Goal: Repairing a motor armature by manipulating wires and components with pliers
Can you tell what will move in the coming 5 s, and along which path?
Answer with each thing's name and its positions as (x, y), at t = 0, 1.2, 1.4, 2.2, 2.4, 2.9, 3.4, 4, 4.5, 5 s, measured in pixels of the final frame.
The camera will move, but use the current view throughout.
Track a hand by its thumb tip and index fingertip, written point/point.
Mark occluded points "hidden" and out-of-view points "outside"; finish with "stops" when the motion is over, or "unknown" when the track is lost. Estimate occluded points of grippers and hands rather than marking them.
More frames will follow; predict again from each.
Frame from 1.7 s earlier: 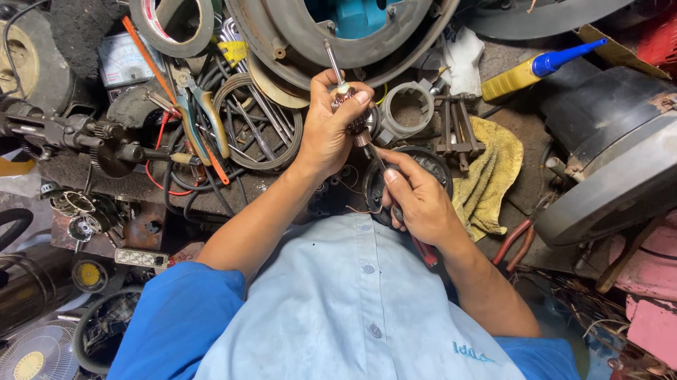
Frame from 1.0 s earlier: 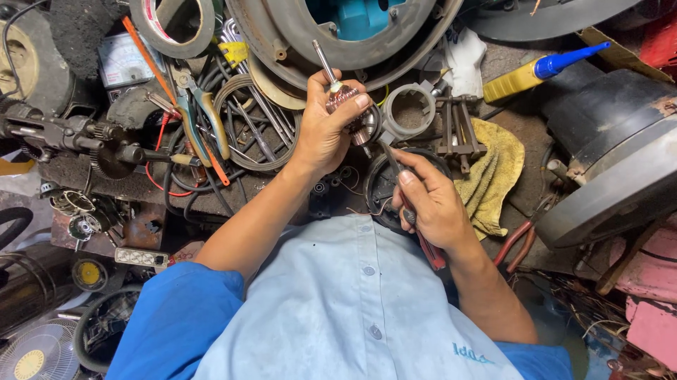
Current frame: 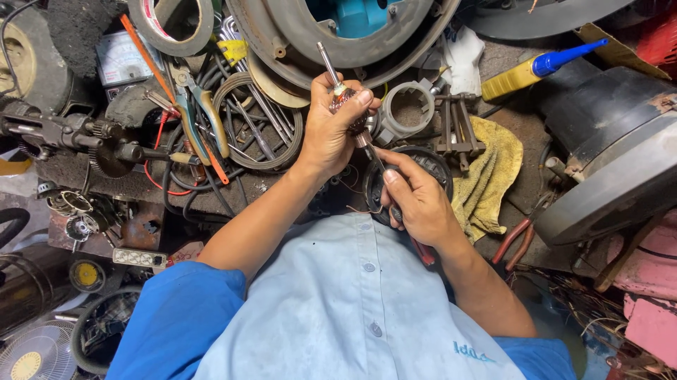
left hand: (367, 96)/(341, 76) (368, 93)/(339, 79) (368, 94)/(338, 80) (364, 91)/(337, 78) (361, 89)/(335, 78) (361, 91)/(339, 82) (350, 82)/(331, 73) (359, 89)/(336, 76) (369, 95)/(343, 81) (366, 95)/(340, 83)

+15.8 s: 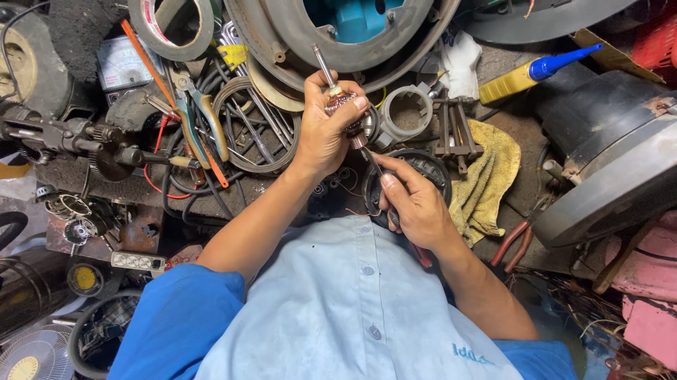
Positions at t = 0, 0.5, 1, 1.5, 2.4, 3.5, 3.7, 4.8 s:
left hand: (366, 102)/(334, 74) (369, 102)/(335, 75) (366, 103)/(334, 78) (351, 101)/(338, 80) (355, 107)/(340, 82) (351, 101)/(332, 75) (346, 102)/(336, 79) (352, 110)/(338, 82)

